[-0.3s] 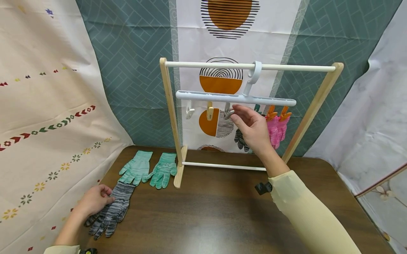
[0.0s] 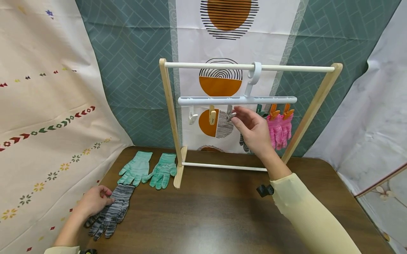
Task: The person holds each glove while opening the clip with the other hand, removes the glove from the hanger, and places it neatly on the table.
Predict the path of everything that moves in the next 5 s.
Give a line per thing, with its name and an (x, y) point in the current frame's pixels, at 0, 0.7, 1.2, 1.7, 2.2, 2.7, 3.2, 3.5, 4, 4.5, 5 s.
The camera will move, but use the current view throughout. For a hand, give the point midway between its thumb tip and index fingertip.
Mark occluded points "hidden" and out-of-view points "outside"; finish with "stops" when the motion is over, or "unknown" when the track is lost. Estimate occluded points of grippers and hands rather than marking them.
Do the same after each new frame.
left hand: (110, 198) (109, 186) (112, 175) (125, 164) (146, 157) (169, 154) (195, 150) (204, 148) (217, 143) (224, 137) (234, 130)
right hand: (232, 114) (239, 122) (246, 127) (256, 131) (264, 134) (268, 134) (268, 129) (267, 124) (261, 117) (254, 116) (253, 117)

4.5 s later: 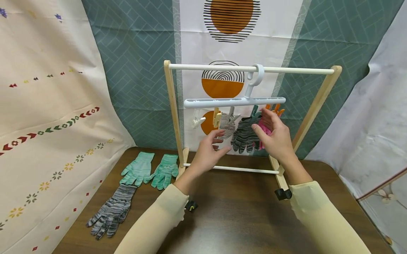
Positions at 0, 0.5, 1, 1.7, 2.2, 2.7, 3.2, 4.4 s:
gray and black knit glove: (245, 135) (245, 137) (249, 144) (252, 144) (250, 145) (249, 145) (246, 147) (231, 155)
pale blue clip hanger: (244, 102) (244, 102) (243, 101) (246, 103) (247, 103) (249, 103) (249, 104) (256, 103)
left hand: (226, 139) (236, 131) (240, 133) (244, 137) (245, 137) (243, 137) (241, 138) (227, 146)
right hand: (256, 117) (255, 118) (256, 115) (257, 114) (257, 113) (258, 113) (258, 113) (264, 112)

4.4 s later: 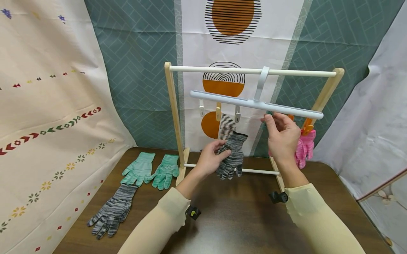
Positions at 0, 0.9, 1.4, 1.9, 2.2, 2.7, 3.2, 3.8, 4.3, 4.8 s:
gray and black knit glove: (231, 155) (221, 160) (214, 163) (199, 167) (190, 172) (172, 184) (162, 199) (155, 208) (154, 211) (154, 212)
left hand: (228, 147) (217, 152) (209, 154) (192, 158) (182, 162) (165, 175) (159, 189) (152, 199) (148, 201) (147, 200)

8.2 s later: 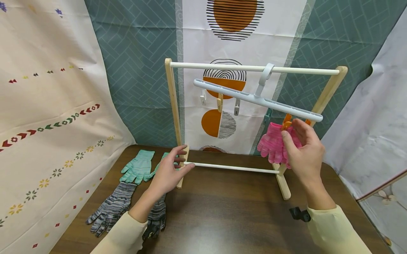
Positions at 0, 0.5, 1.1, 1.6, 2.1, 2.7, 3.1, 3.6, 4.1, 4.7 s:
pink knit glove: (271, 143) (271, 143) (271, 143) (271, 143) (271, 143) (258, 145) (260, 145) (260, 149) stops
pale blue clip hanger: (257, 100) (256, 99) (253, 98) (244, 99) (240, 99) stops
left hand: (189, 155) (199, 155) (203, 154) (213, 150) (226, 141) (246, 132) (251, 134) (250, 138) (249, 139) (248, 141)
right hand: (287, 126) (283, 121) (279, 118) (271, 118) stops

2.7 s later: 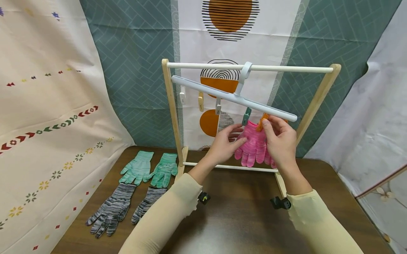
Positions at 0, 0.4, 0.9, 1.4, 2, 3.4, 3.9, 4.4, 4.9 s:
pink knit glove: (252, 144) (253, 144) (253, 148) (251, 149) (251, 150) (229, 159) (221, 162) (208, 169) (197, 175)
left hand: (244, 132) (248, 134) (248, 137) (247, 138) (245, 140) (225, 148) (217, 150) (204, 156) (193, 162)

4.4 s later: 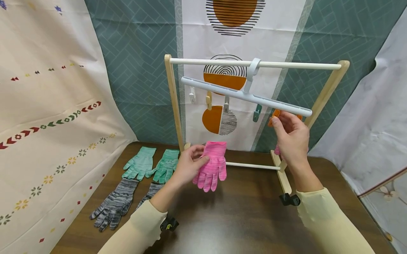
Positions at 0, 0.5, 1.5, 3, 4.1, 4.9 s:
pink knit glove: (211, 166) (199, 172) (190, 199) (185, 209) stops
left hand: (207, 153) (196, 159) (187, 183) (178, 191) (179, 175) (189, 157)
right hand: (273, 114) (273, 114) (275, 114) (277, 113) (285, 121) (296, 126)

